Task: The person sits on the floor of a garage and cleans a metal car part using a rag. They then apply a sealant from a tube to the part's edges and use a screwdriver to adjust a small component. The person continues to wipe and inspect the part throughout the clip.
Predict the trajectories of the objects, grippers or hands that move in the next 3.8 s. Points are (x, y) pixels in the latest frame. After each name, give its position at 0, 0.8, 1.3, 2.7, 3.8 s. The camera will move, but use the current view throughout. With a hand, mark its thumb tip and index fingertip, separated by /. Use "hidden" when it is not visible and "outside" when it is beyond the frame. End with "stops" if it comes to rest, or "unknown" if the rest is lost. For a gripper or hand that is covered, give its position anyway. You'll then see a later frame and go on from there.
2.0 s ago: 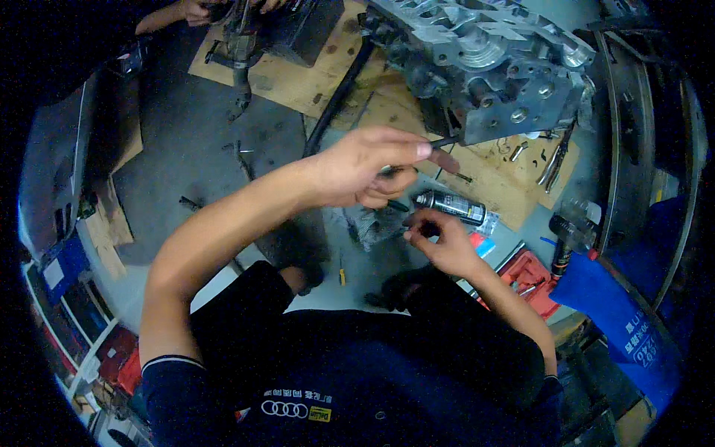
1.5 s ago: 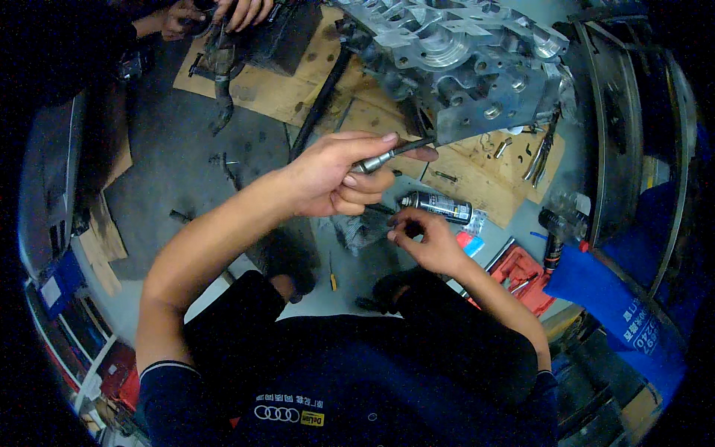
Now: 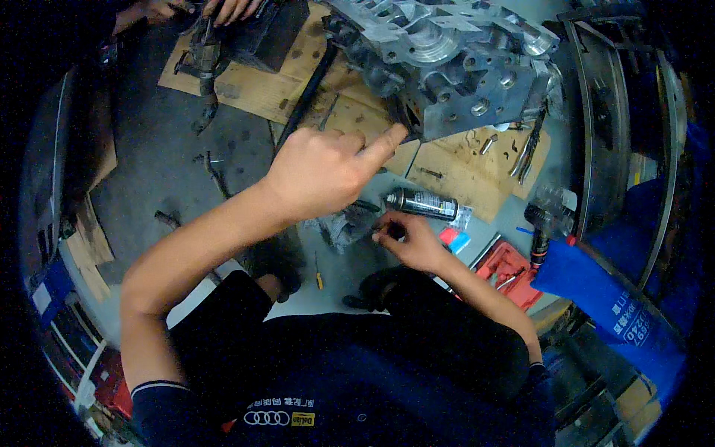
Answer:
left hand: (384, 159)/(394, 130) (385, 150)/(394, 120) (387, 157)/(404, 120) (393, 155)/(392, 136) (380, 163)/(355, 151)

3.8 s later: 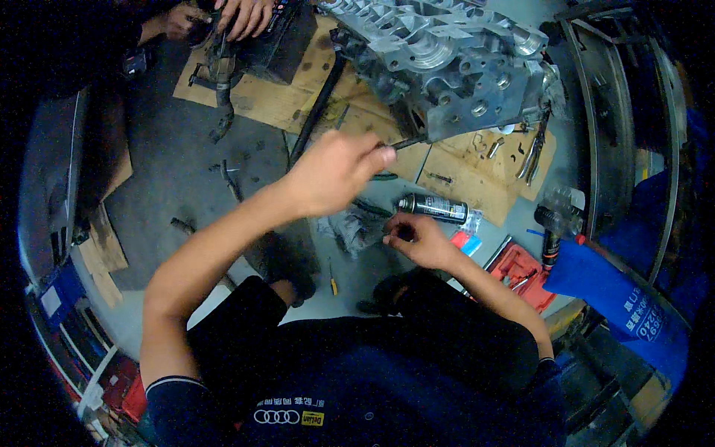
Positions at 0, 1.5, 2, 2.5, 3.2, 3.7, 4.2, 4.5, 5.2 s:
chrome socket with bit adapter: (388, 150) (379, 156) (371, 156) (355, 149) (350, 162) (351, 167) (356, 165) (348, 162) (358, 159)
long dark bolt: (410, 142) (406, 142) (413, 139) (400, 134) (392, 141) (389, 150) (398, 147) (395, 146) (391, 147)
left hand: (392, 164)/(368, 154) (380, 140)/(375, 161) (365, 172)/(360, 141) (358, 158)/(336, 165) (337, 145)/(342, 183) (350, 189)/(340, 158) (343, 148)/(352, 183) (354, 172)/(341, 161) (351, 164)/(341, 173)
right hand: (390, 237)/(393, 229) (389, 213)/(389, 203) (390, 139)/(387, 153) (379, 143)/(364, 136) (372, 152)/(367, 138) (373, 159)/(366, 144) (382, 157)/(371, 148) (380, 152)/(373, 146) (379, 151)/(370, 147)

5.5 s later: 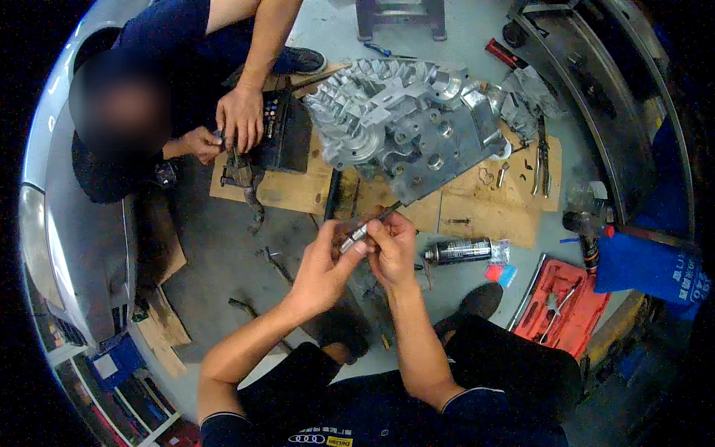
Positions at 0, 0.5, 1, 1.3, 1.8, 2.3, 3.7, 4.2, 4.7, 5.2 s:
chrome socket with bit adapter: (354, 237) (355, 232) (337, 258) (340, 237) hidden hidden (337, 197) stops
long dark bolt: (387, 212) (390, 211) (389, 217) (386, 216) (381, 216) (368, 226) (382, 184) (376, 192) (375, 191) (380, 184)
left hand: (357, 236)/(354, 242) (352, 227)/(355, 241) (340, 231)/(346, 237) (371, 230)/(361, 212) (368, 230)/(367, 219) (364, 241)/(364, 243) (361, 201)/(360, 203) (367, 210)/(351, 201) (363, 207)/(356, 203) (362, 199)/(365, 205)
right hand: (371, 225)/(368, 217) (381, 218)/(379, 209) (391, 213)/(382, 200) (388, 222)/(387, 205) (374, 218)/(383, 209) (446, 223)/(450, 217) (389, 187)/(380, 178) (379, 185)/(374, 177) stops

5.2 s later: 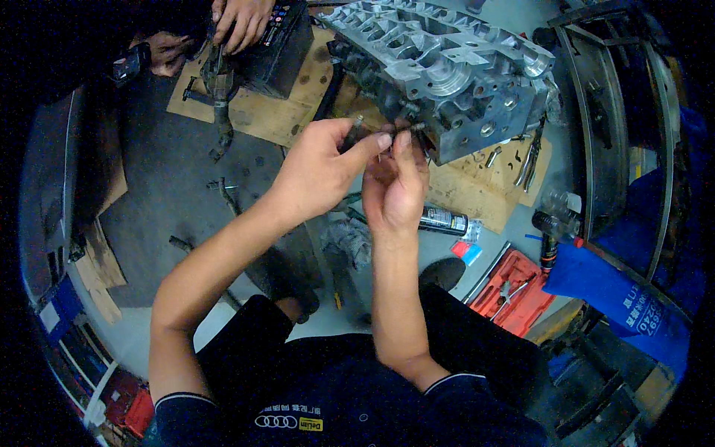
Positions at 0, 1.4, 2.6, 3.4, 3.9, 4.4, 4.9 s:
chrome socket with bit adapter: (352, 133) hidden (354, 143) (358, 148) (360, 150) hidden hidden
left hand: (384, 142)/(380, 149) (329, 177)/(328, 144) (358, 152)/(348, 127) (374, 131)/(369, 149) (375, 128)/(359, 157) (381, 136)/(369, 155) (389, 150)/(375, 152)
right hand: (408, 138)/(399, 121) (417, 155)/(409, 148) (398, 153)/(387, 146) (381, 153)/(367, 146) (380, 156)/(371, 152) (384, 156)/(373, 150) (372, 155)/(360, 150)

